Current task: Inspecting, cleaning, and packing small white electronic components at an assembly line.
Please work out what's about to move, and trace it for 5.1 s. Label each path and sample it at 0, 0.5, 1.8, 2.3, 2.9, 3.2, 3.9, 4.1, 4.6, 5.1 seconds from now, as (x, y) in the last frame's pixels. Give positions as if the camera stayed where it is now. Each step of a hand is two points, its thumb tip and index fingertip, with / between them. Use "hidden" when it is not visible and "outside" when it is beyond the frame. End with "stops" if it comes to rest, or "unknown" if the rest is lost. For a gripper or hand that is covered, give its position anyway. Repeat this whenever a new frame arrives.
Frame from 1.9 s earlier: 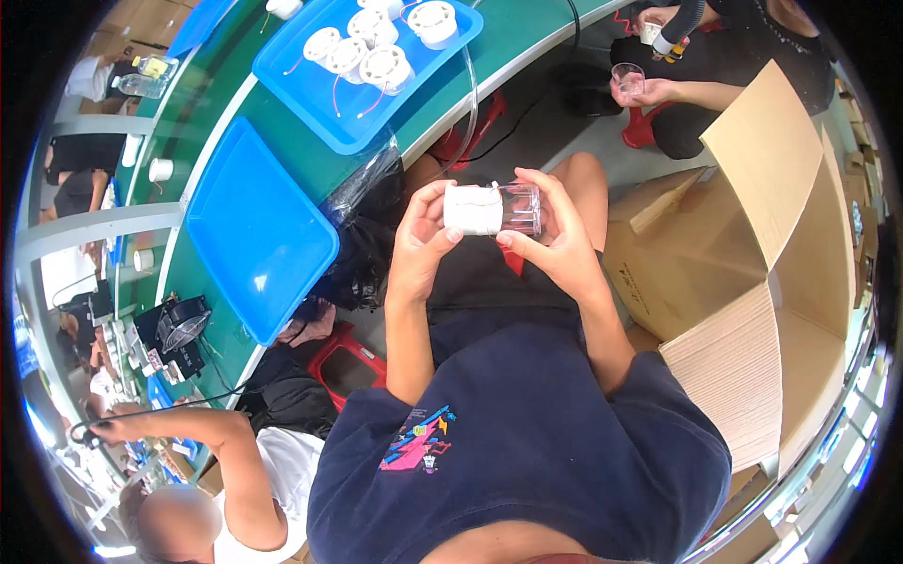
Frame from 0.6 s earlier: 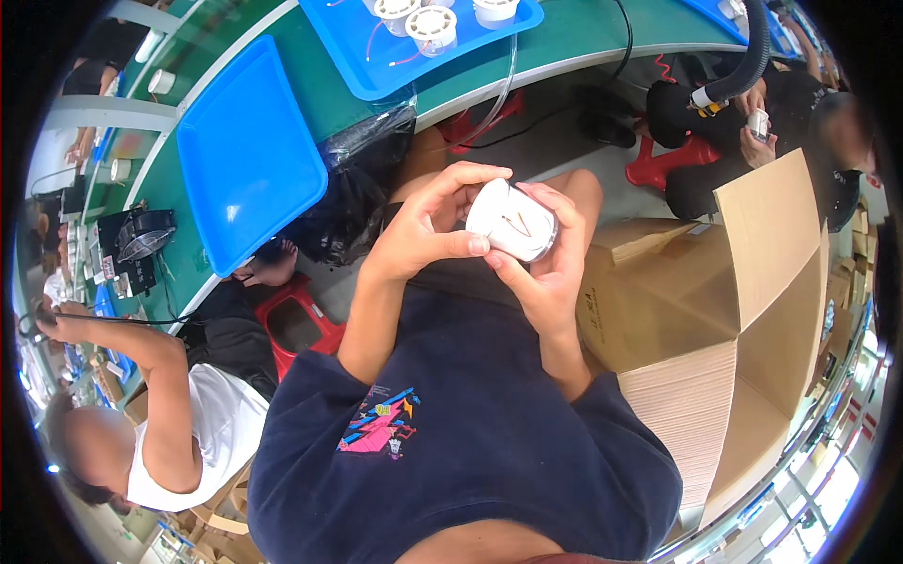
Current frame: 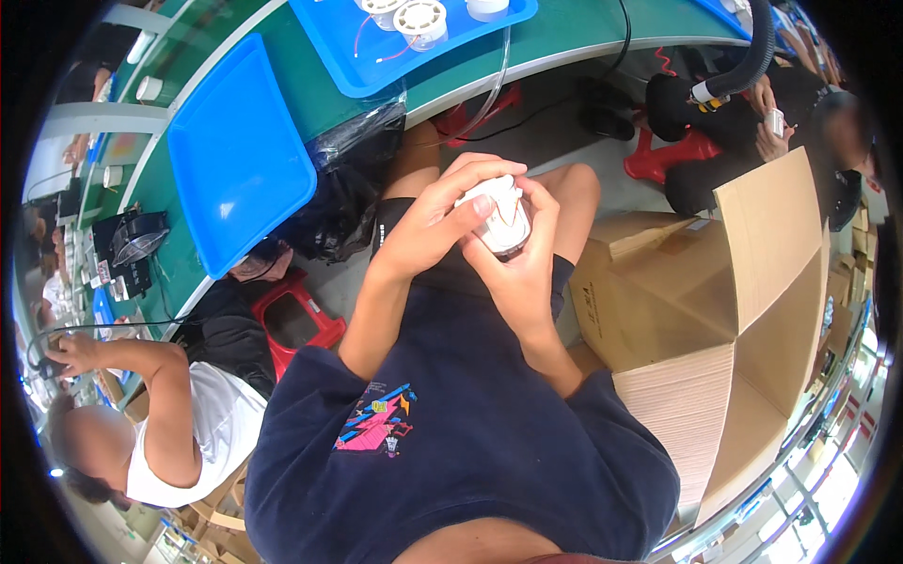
white electronic component with wire: (495, 213) (485, 200) (479, 179) (475, 180) (474, 184) (474, 185) (487, 191) (501, 193) (528, 231) (524, 233)
clear plastic cover: (501, 223) (484, 206) (481, 186) (477, 187) (474, 189) (474, 190) (489, 197) (502, 200) (529, 240) (526, 241)
left hand: (494, 206)/(520, 174) (407, 165)/(485, 162) (485, 229)/(450, 131) (477, 228)/(447, 131) (480, 230)/(459, 135) (479, 231)/(459, 139) (479, 240)/(464, 147) (483, 246)/(467, 152) (485, 278)/(495, 223) (479, 284)/(484, 255)
right hand: (466, 236)/(519, 183) (447, 236)/(506, 173) (547, 203)/(482, 126) (529, 203)/(489, 125) (500, 226)/(499, 129) (490, 232)/(500, 133) (526, 229)/(511, 136) (553, 226)/(520, 137) (613, 280)/(532, 144) (600, 286)/(535, 157)

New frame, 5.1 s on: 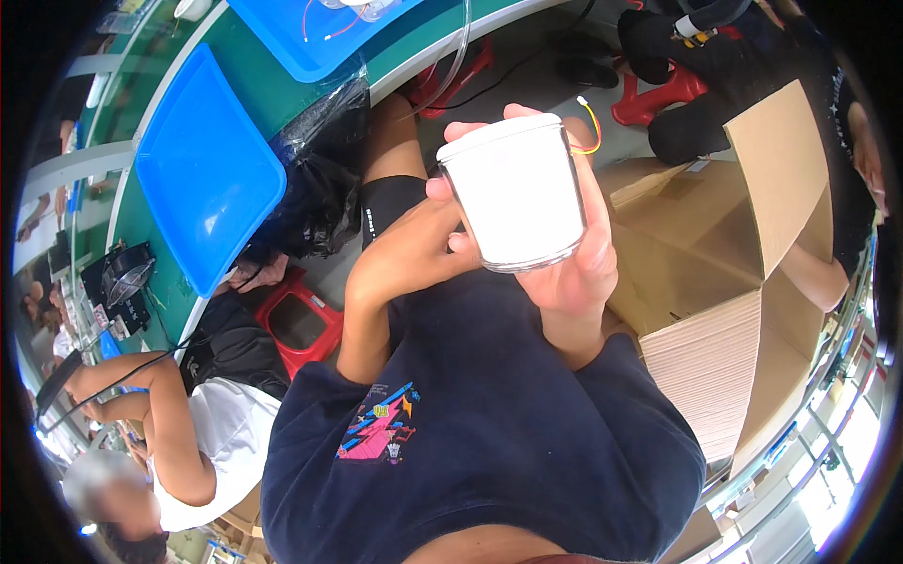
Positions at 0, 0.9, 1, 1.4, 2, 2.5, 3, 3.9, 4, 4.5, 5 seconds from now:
white electronic component with wire: (514, 190) (510, 141) (499, 134) (481, 142) (468, 148) (460, 130) (502, 135) (496, 167) (487, 157) (458, 147) (536, 112)
clear plastic cover: (516, 200) (513, 149) (499, 141) (484, 150) (467, 154) (457, 137) (499, 143) (496, 175) (487, 164) (452, 157) (527, 116)
left hand: (476, 255)/(478, 223) (487, 245)/(489, 197) (480, 214)/(479, 172) (497, 158)/(474, 111) (476, 160)/(463, 123) (475, 150)/(451, 98) (524, 181)/(485, 89) (532, 207)/(464, 121) (521, 195)/(454, 114) (473, 187)/(460, 115) (435, 156)/(435, 146)
right hand: (614, 242)/(513, 105) (593, 163)/(512, 97) (531, 162)/(523, 98) (481, 178)/(508, 111) (474, 153)/(478, 121) (482, 138)/(476, 109) (537, 137)/(523, 101) (543, 141)/(484, 103) (534, 132)/(477, 91) (461, 153)/(450, 131) (555, 110)/(541, 98)

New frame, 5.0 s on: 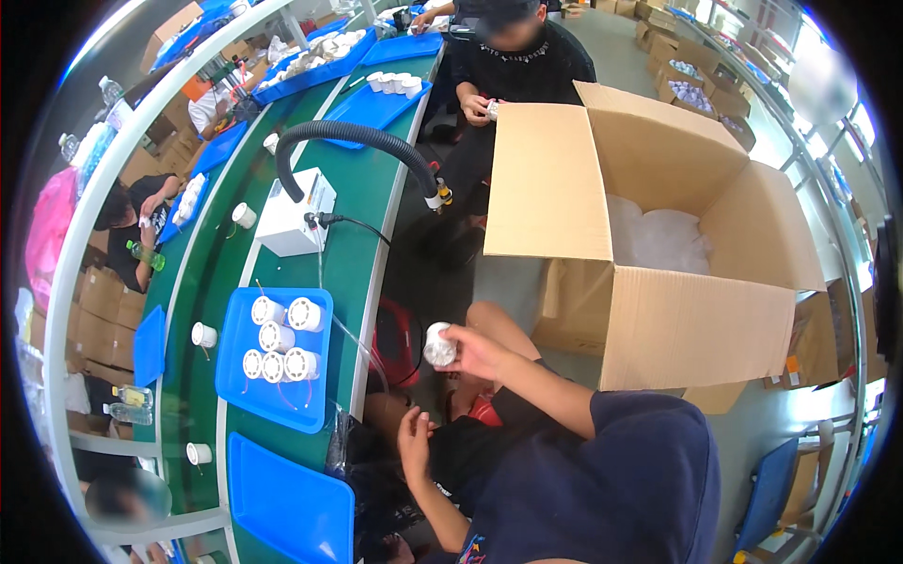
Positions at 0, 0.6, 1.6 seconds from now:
white electronic component with wire: (440, 344) (447, 282) (459, 287)
clear plastic cover: (439, 351) (448, 289) (458, 291)
right hand: (446, 333)/(435, 332) (464, 265)/(437, 269) (466, 296)/(456, 258)

